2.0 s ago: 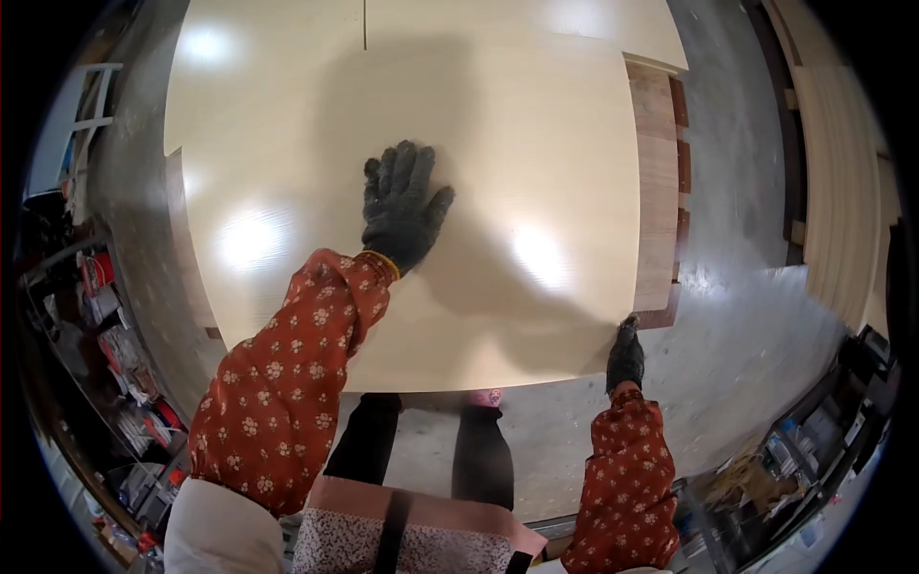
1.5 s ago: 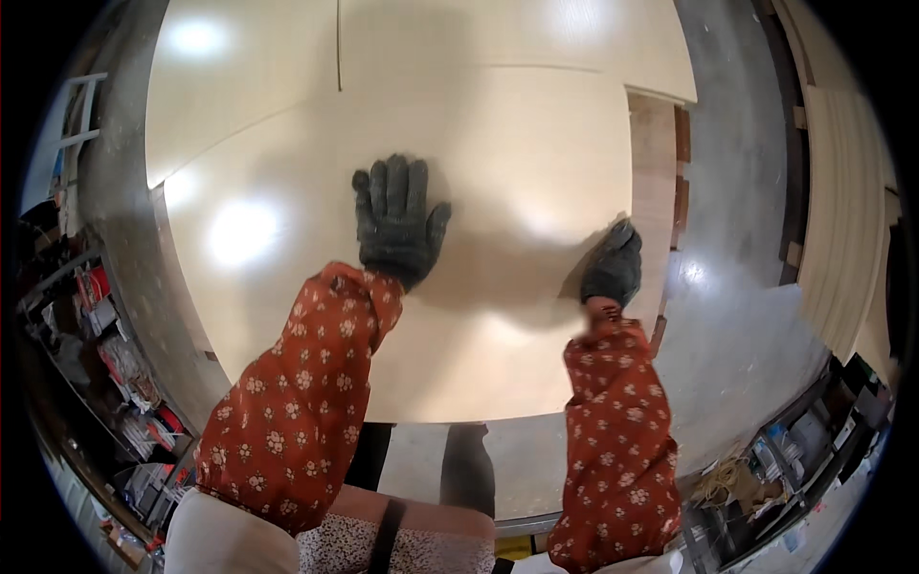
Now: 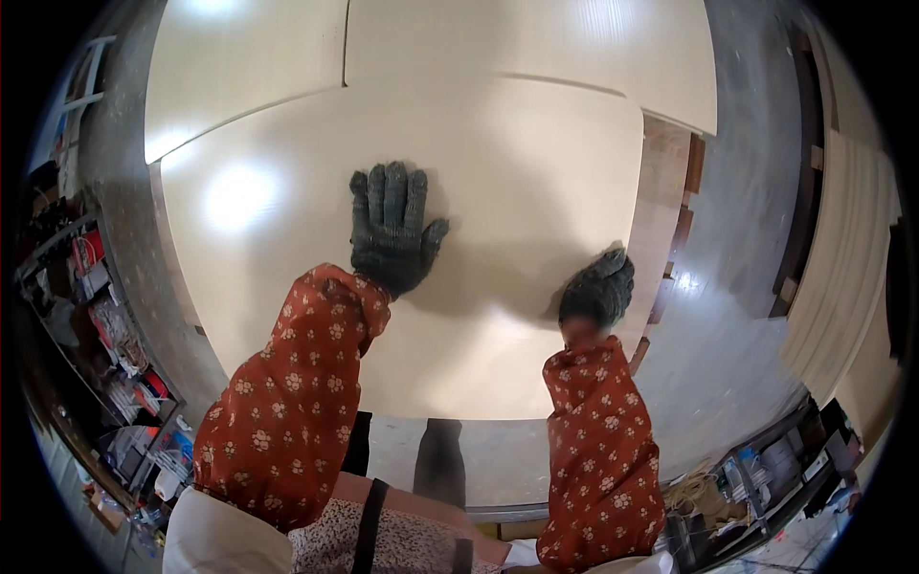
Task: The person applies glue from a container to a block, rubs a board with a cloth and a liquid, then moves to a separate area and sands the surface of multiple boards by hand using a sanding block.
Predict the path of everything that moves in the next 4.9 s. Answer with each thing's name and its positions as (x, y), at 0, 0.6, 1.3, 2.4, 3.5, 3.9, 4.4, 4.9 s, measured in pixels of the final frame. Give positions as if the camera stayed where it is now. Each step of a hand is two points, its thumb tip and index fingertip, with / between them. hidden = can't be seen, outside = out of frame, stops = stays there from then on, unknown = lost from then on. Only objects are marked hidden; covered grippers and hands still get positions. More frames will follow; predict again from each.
left hand: (437, 224)/(420, 175) (434, 192)/(415, 144) (447, 226)/(424, 174) (431, 193)/(412, 144) (484, 445)/(488, 428) (525, 524)/(528, 511) (537, 548)/(541, 536) (378, 505)/(370, 492)
right hand: (618, 251)/(614, 255) (604, 234)/(627, 216) (649, 119)/(652, 124) (534, 489)/(537, 476) (366, 539)/(368, 529) outside outside outside

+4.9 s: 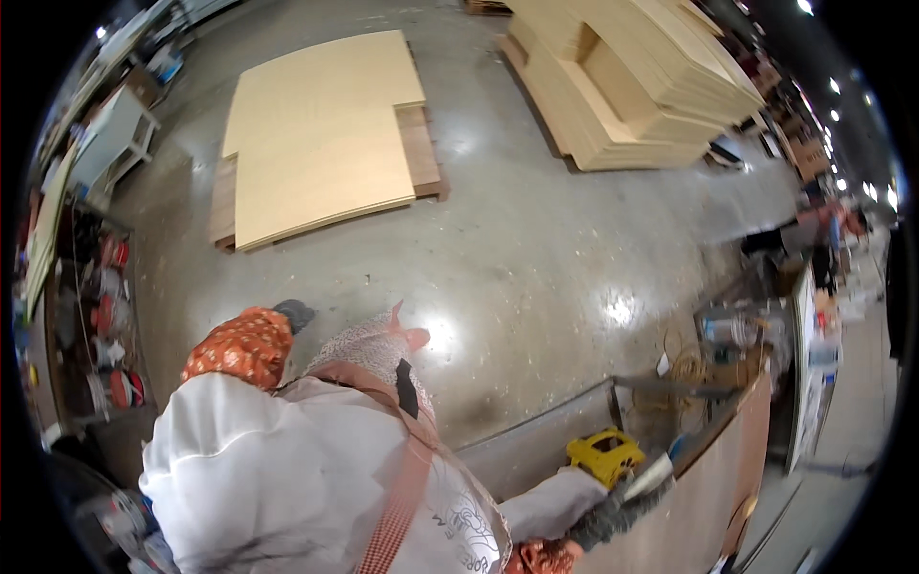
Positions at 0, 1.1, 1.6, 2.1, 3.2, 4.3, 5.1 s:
grey sanding block: (649, 476) (458, 132) (407, 114) (401, 101) (404, 102) (409, 107) (363, 113)
left hand: (312, 318)/(308, 319) (312, 266)/(302, 274) (359, 147)/(350, 137) (374, 155)/(362, 140) stops
right hand: (638, 471)/(672, 474) (454, 148)/(467, 137) (407, 137)/(413, 127) (398, 114)/(401, 105) (403, 115)/(406, 107) (407, 121)/(411, 116) (365, 123)/(365, 112)

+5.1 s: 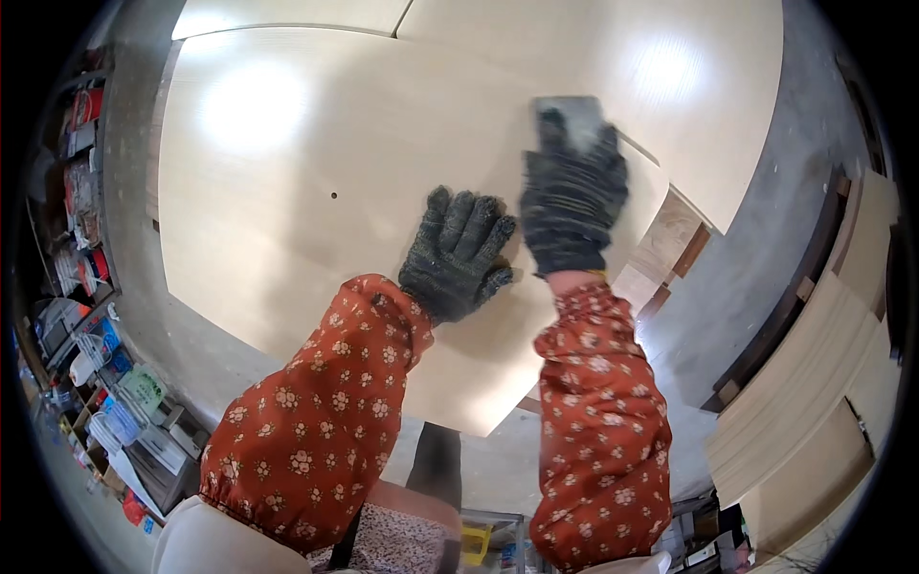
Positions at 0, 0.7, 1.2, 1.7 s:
grey sanding block: (567, 126) (684, 202) (519, 429) (500, 445)
left hand: (510, 274)/(505, 219) (505, 271)/(505, 215) (454, 199)/(445, 150) (631, 248)/(644, 208)
right hand: (550, 152)/(576, 115) (659, 221)/(675, 195) (506, 438)/(532, 430) (481, 457)/(507, 447)

